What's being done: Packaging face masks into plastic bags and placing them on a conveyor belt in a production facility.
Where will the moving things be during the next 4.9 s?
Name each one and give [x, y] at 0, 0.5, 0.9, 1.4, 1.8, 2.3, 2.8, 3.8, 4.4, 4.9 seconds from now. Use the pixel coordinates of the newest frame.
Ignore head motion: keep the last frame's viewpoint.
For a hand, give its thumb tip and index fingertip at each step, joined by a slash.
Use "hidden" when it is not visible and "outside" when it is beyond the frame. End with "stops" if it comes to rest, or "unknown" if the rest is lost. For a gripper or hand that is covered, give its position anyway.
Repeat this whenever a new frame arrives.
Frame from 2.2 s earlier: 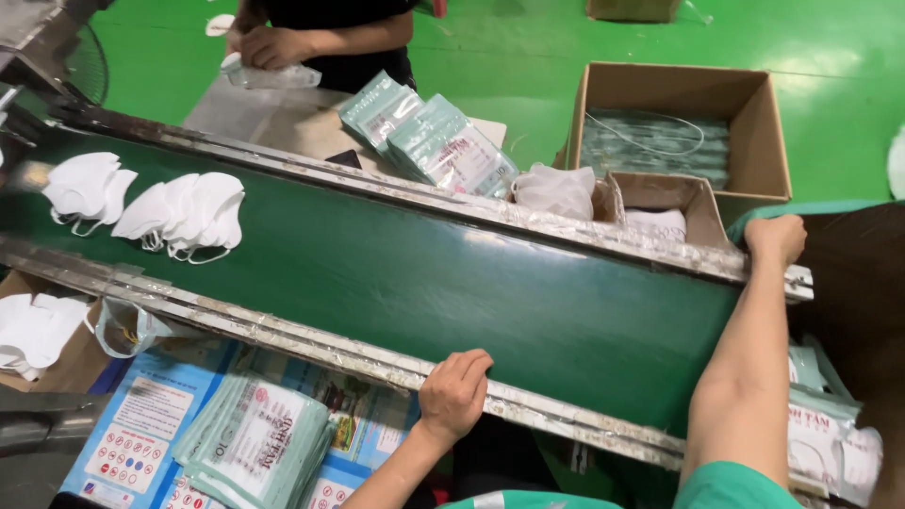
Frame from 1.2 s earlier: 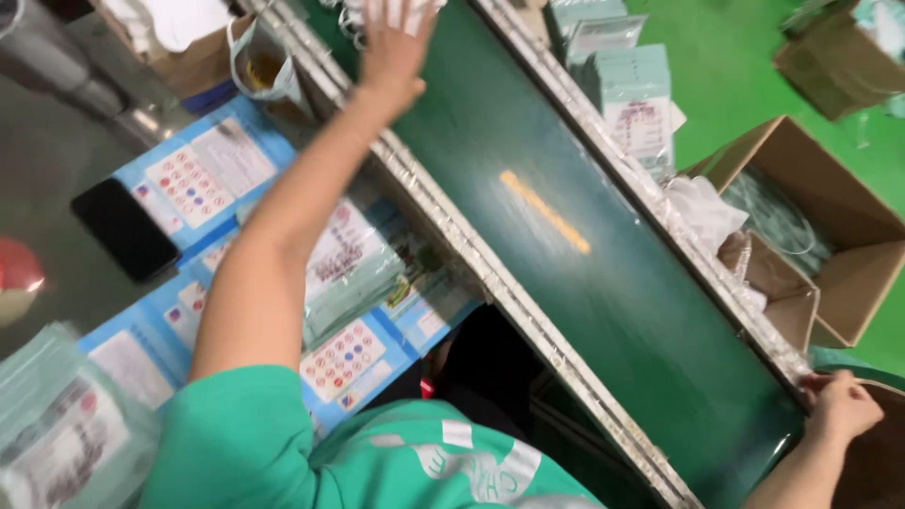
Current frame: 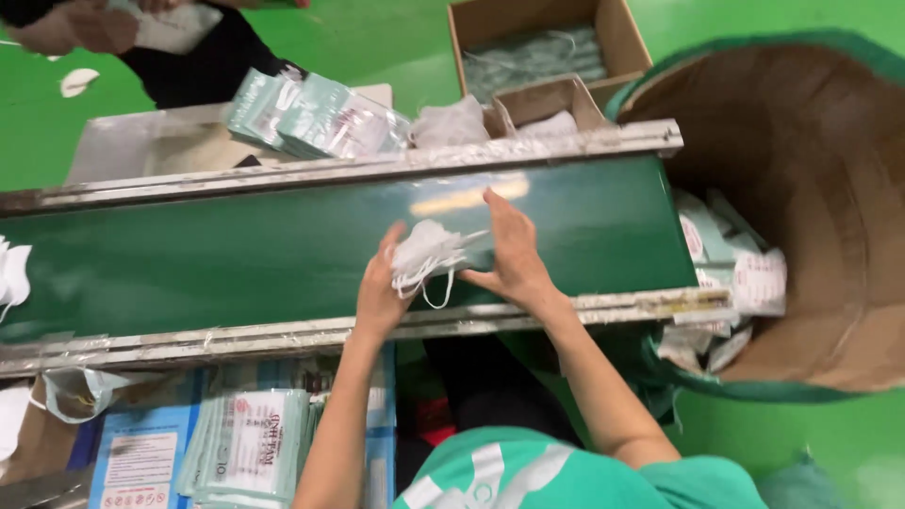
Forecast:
stack of white face masks: [427, 254] [443, 224] [419, 247] [394, 254] [386, 266] [298, 348] [246, 476] [267, 365] [323, 350] [375, 353]
mint-green printed plastic bag: [257, 445] [257, 445] [257, 445] [257, 445] [257, 445] [237, 427] [244, 423] [201, 351] [332, 343] [372, 345]
left hand: [423, 270]/[408, 232] [445, 270]/[401, 205] [450, 272]/[400, 212] [450, 287]/[412, 225] [417, 278]/[390, 244] [305, 428]/[290, 423] [288, 410]/[279, 402] [293, 364]/[286, 354] [400, 389]/[396, 373] [328, 368]/[327, 358]
right hand: [460, 276]/[480, 197] [450, 273]/[461, 189] [445, 266]/[462, 190] [421, 281]/[441, 208] [459, 237]/[455, 218] [369, 292]/[358, 277] [298, 401]/[291, 382] [335, 339]/[332, 329] [387, 338]/[382, 315] [437, 315]/[438, 291]

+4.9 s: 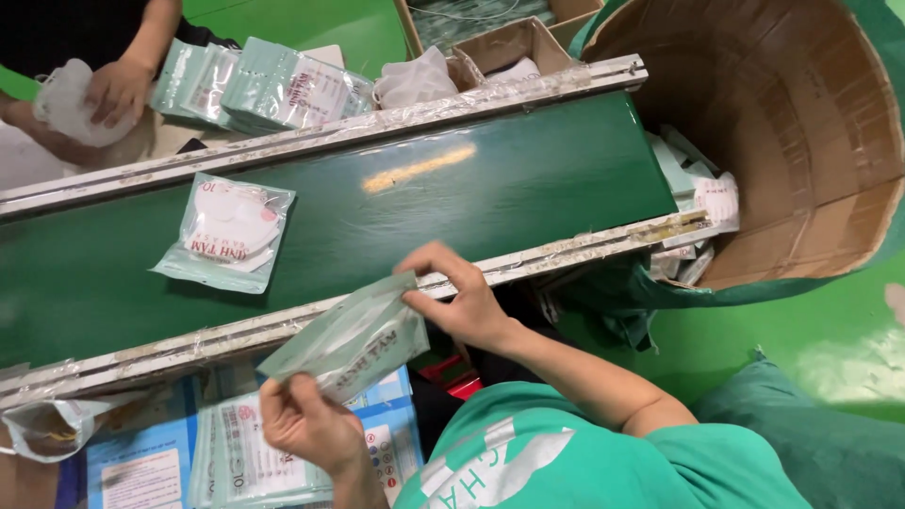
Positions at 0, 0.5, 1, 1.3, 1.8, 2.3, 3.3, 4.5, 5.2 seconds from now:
stack of white face masks: [353, 344] [400, 354] [430, 342] [485, 285] [605, 163] stops
mint-green printed plastic bag: [348, 341] [398, 350] [420, 345] [597, 144] [602, 163] stops
stack of white face masks: hidden outside outside outside outside outside [403, 295] [370, 276] [344, 305]
mint-green printed plastic bag: [262, 455] [262, 455] [262, 455] [262, 455] [262, 455] [262, 455] [262, 455] [262, 455] [236, 455]
left hand: [306, 375]/[302, 366] [367, 361]/[361, 352] [373, 375]/[347, 367] [264, 467]/outside [200, 454]/[117, 495] [23, 308]/outside [431, 265]/[401, 226] [403, 269]/[364, 231] [298, 421]/[291, 421]
right hand: [408, 300]/[405, 276] [407, 294]/[410, 292] [423, 323]/[428, 319] [549, 209]/[557, 188] [391, 314]/[367, 285] [382, 290]/[359, 255] [399, 284]/[388, 267] [399, 277]/[390, 204] [373, 268]/[366, 249]

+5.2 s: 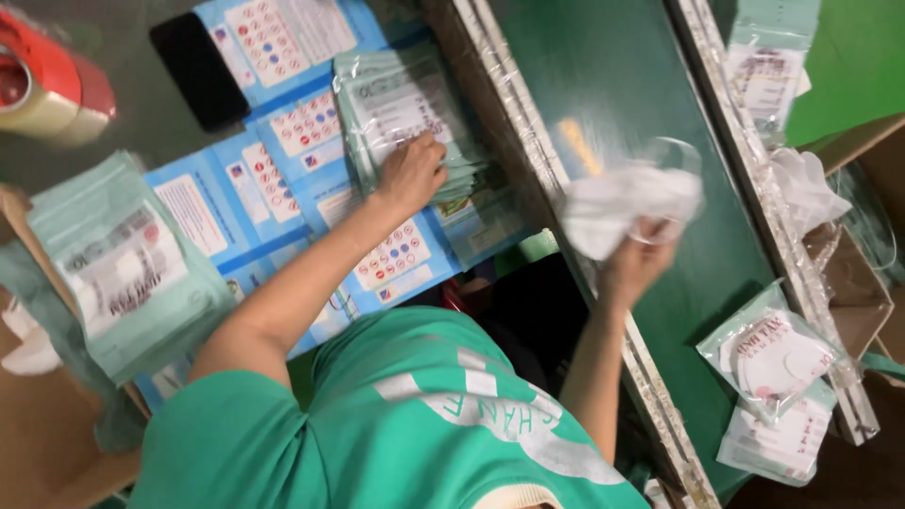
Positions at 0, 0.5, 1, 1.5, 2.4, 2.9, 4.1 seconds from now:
stack of white face masks: [629, 205] [471, 161] [485, 177] [556, 201] [564, 200] [625, 255] [576, 307]
mint-green printed plastic bag: [403, 120] [409, 98] [462, 114] [601, 111] [571, 195] [648, 261] [590, 302]
left hand: [439, 170]/[439, 164] [444, 138]/[456, 138] [446, 153]/[448, 140] [540, 170]/[519, 128] [544, 331]/[553, 316] [574, 247]/[588, 234] [580, 277]/[588, 275]
right hand: [641, 214]/[657, 199] [505, 157]/[499, 139] [502, 176]/[498, 169] [583, 194]/[591, 180] [600, 244]/[599, 227] [667, 283]/[705, 276] [595, 299]/[594, 279]

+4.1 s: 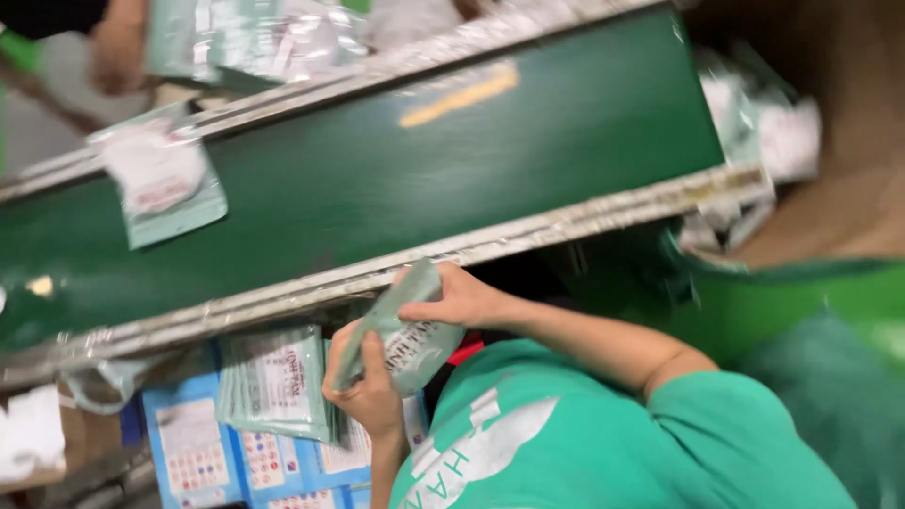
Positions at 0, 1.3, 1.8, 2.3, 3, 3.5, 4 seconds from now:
stack of white face masks: outside outside outside [4, 292] [151, 403] [285, 366] [314, 361]
left hand: [377, 334]/[379, 325] outside [412, 372]/[381, 324] [160, 250]/[54, 218] [341, 281]/[336, 261] [443, 253]/[363, 198] [453, 245]/[377, 198]
right hand: [407, 318]/[399, 303] [411, 270]/[406, 262] [422, 278]/[415, 266] [404, 277]/[400, 272] [366, 288]/[328, 248] [441, 234]/[416, 199] [431, 234]/[432, 152]

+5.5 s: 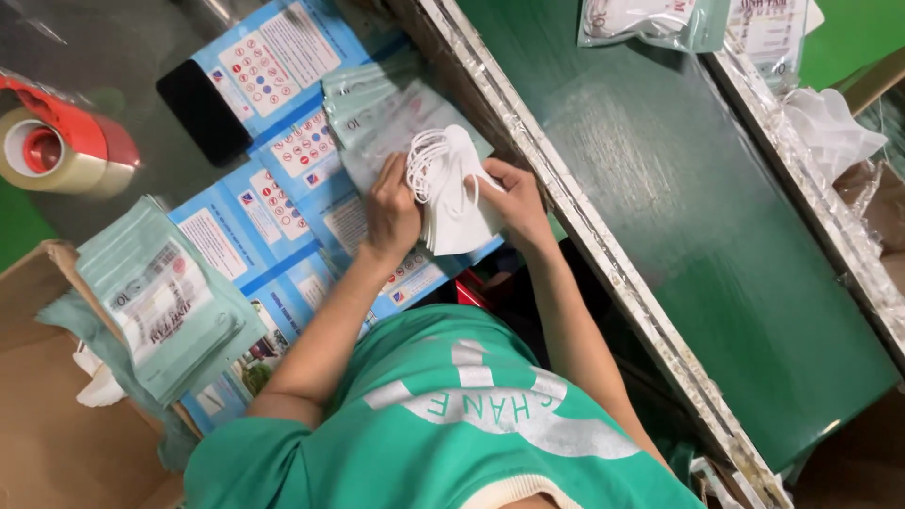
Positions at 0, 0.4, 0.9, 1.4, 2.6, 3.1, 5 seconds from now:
stack of white face masks: [452, 191] [511, 152] [526, 144] [567, 146] [578, 268] [561, 262] [900, 478]
mint-green printed plastic bag: [410, 130] [484, 78] [521, 72] [569, 121] [587, 257] [568, 257] outside
left hand: [417, 170]/[419, 159] [503, 179]/[498, 174] [518, 149]/[511, 127] [501, 138]/[439, 67] [568, 223]/[565, 214] [568, 229]/[574, 233] unknown
right hand: [470, 181]/[473, 171] [534, 161]/[546, 137] [559, 190]/[557, 168] [591, 214]/[588, 195] [663, 254]/[668, 251] [614, 252]/[610, 252] [648, 258]/[652, 255]

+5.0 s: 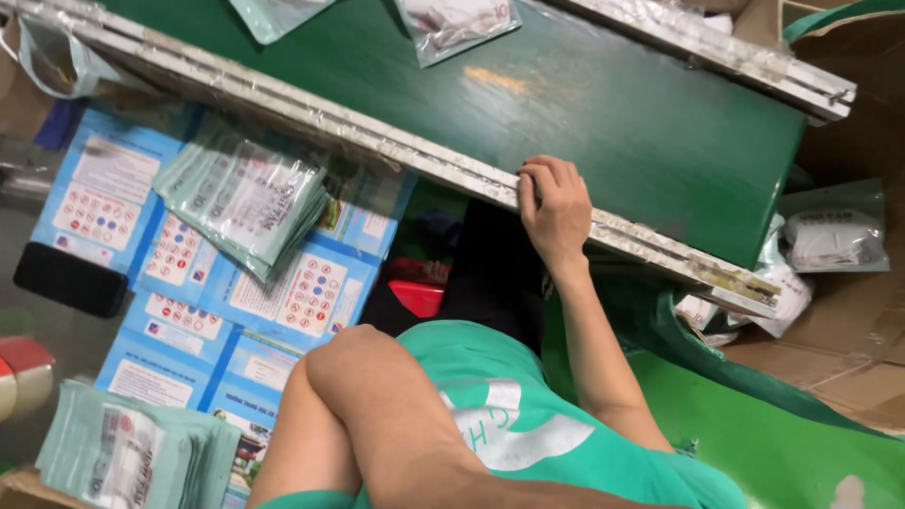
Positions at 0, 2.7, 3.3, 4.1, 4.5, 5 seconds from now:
stack of white face masks: hidden outside [351, 80] [333, 60] [320, 64] [347, 65]
right hand: [523, 176]/[524, 171] [547, 152]/[542, 159] [380, 104]/[356, 63] [361, 116]/outside [358, 112]/outside [347, 110]/outside

